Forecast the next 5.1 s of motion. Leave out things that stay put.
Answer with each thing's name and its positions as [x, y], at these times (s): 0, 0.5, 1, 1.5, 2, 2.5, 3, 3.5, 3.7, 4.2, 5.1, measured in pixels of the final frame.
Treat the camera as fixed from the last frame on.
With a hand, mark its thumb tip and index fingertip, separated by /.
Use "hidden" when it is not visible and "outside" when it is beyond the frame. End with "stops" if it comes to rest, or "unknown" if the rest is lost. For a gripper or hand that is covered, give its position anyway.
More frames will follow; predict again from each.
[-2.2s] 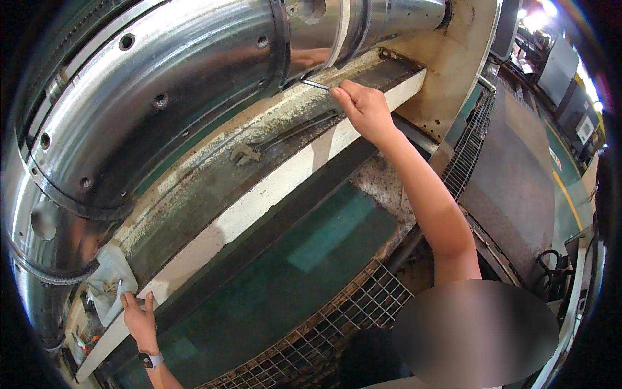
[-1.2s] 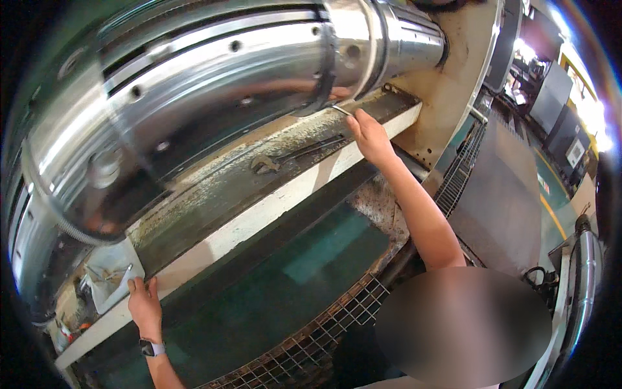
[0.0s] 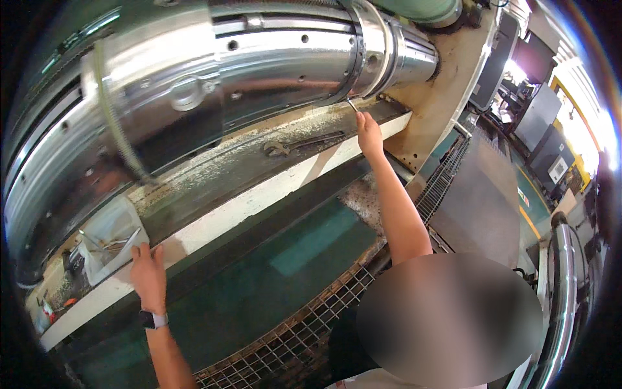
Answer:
silver L-shaped hex key: [355, 109] [351, 112] [340, 112] [343, 110] [337, 129] [379, 111] [356, 114] [353, 107] [352, 105] [354, 111] [358, 121]
teal tape measure: hidden hidden hidden hidden hidden [199, 258] [331, 154] [364, 139] [362, 132] hidden hidden
left hand: [156, 248]/[147, 249] [153, 256]/[143, 256] [150, 255]/[140, 260] [149, 255]/[138, 257] [150, 255]/[138, 257] [193, 227]/[190, 226] [343, 146]/[343, 132] [375, 112]/[374, 105] [381, 101]/[374, 106] [374, 123]/[361, 119] [374, 135]/[371, 129]
right hand: [358, 113]/[359, 122] [355, 117]/[357, 127] [345, 115]/[352, 121] [347, 114]/[353, 118] [346, 137]/[344, 133] [364, 114]/[363, 108] [341, 112]/[345, 109] [335, 116]/[340, 113] [336, 115]/[341, 108] [322, 125]/[323, 112] [324, 116]/[321, 112]

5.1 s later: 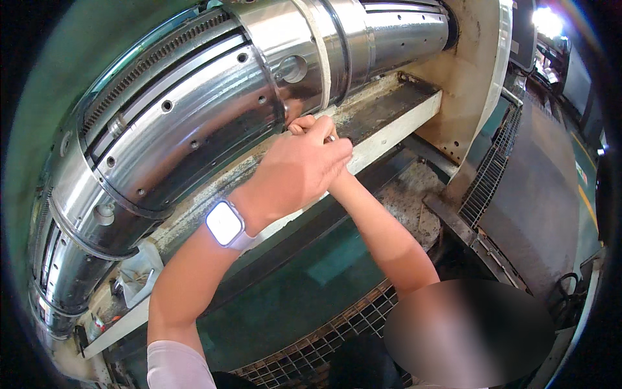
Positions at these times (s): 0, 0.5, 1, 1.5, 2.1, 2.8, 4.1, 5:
silver L-shaped hex key: [328, 138] [325, 132] hidden hidden hidden [328, 128] [323, 120] [323, 126]
teal tape measure: hidden [305, 177] [300, 196] [308, 195] hidden hidden [178, 300] hidden
left hand: [338, 161]/[336, 151] [326, 127]/[330, 116] [323, 154]/[328, 142] [337, 144]/[332, 141] [342, 152]/[330, 148] [232, 237]/[223, 225] [191, 270]/[179, 275] [193, 271]/[182, 276]
right hand: [289, 140]/[289, 132] [293, 142]/[291, 132] [288, 131]/[295, 135] [286, 146]/[293, 131] [286, 148]/[290, 131] [311, 133]/[307, 125] [329, 124]/[335, 121] [328, 131]/[337, 136]

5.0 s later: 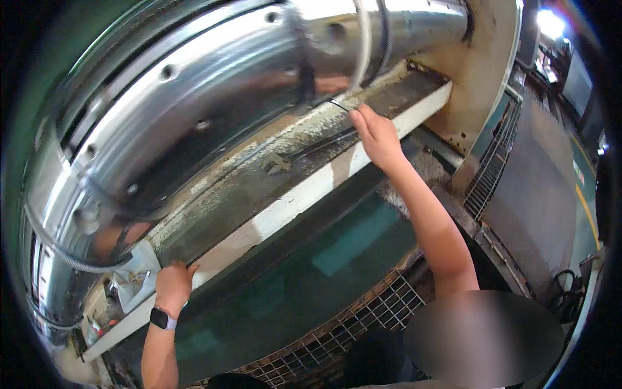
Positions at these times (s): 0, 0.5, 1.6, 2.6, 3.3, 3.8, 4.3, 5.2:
silver L-shaped hex key: [345, 108] [371, 96] [334, 101] [327, 122] [332, 120] [331, 112] [333, 103] [337, 98]
left hand: [195, 268]/[183, 274] [212, 254]/[203, 260] [194, 263]/[182, 268] [198, 265]/[185, 270] [199, 263]/[188, 267] [194, 264]/[182, 269] stops
right hand: [352, 114]/[359, 120] [370, 98]/[376, 108] [339, 105]/[356, 105] [332, 130]/[334, 150] [338, 127]/[339, 149] [338, 118]/[347, 126] [340, 104]/[348, 100] [339, 105]/[357, 111]

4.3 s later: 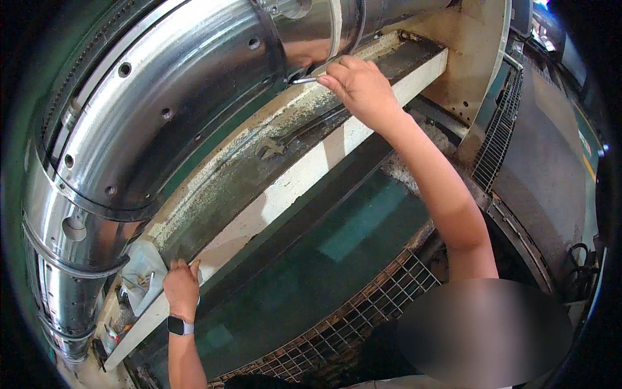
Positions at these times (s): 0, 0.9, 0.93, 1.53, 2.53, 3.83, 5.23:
silver L-shaped hex key: [313, 80] [316, 74] [321, 75] [338, 70] [158, 213] [181, 231] hidden
left hand: [195, 263]/[185, 269] [195, 262]/[185, 269] [196, 263]/[185, 270] [204, 261]/[193, 265] [204, 261]/[194, 261] [204, 261]/[195, 262] [159, 255]/[148, 246]
right hand: [320, 79]/[329, 74] [319, 81]/[340, 85] [324, 81]/[345, 87] [347, 74]/[349, 68] [157, 214]/[147, 212] [170, 229]/[158, 218] [182, 214]/[164, 194]

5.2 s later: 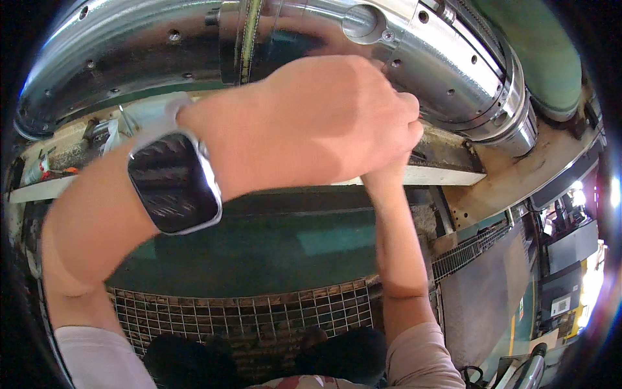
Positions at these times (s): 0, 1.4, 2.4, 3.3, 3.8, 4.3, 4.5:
silver L-shaped hex key: hidden [379, 126] [392, 128] [382, 126] [368, 122] hidden hidden
teal tape measure: hidden [279, 217] [322, 203] hidden hidden [210, 209] [212, 209]
left hand: [393, 149]/[400, 137] [319, 166]/[326, 150] [348, 158]/[364, 153] [212, 179]/[213, 157] [213, 176]/[211, 160] stops
right hand: [368, 133]/[380, 110] [380, 140]/[393, 159] [400, 150]/[386, 129] [347, 142]/[376, 126] [354, 123]/[372, 121] [380, 110]/[399, 116] [379, 109]/[409, 120]

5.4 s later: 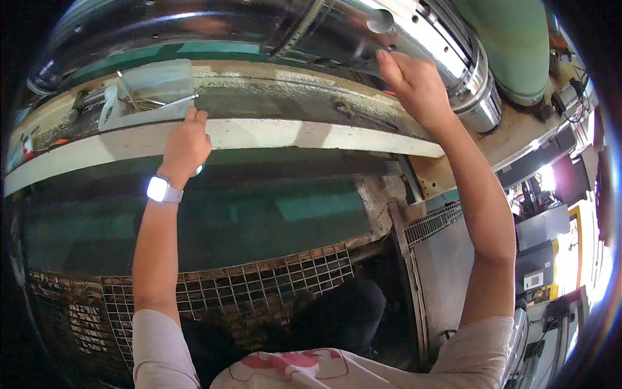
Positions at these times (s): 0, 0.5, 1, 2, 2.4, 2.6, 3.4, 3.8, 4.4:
silver L-shaped hex key: hidden hidden hidden [365, 68] [346, 63] [363, 64] [343, 50] [340, 55] [337, 62]
right hand: [375, 58]/[391, 74] [369, 61]/[376, 89] [370, 63]/[376, 75] [379, 58]/[355, 53] [351, 62]/[354, 60] [367, 43]/[365, 57] [341, 49]/[359, 69] [346, 38]/[357, 65] [328, 77]/[327, 65]

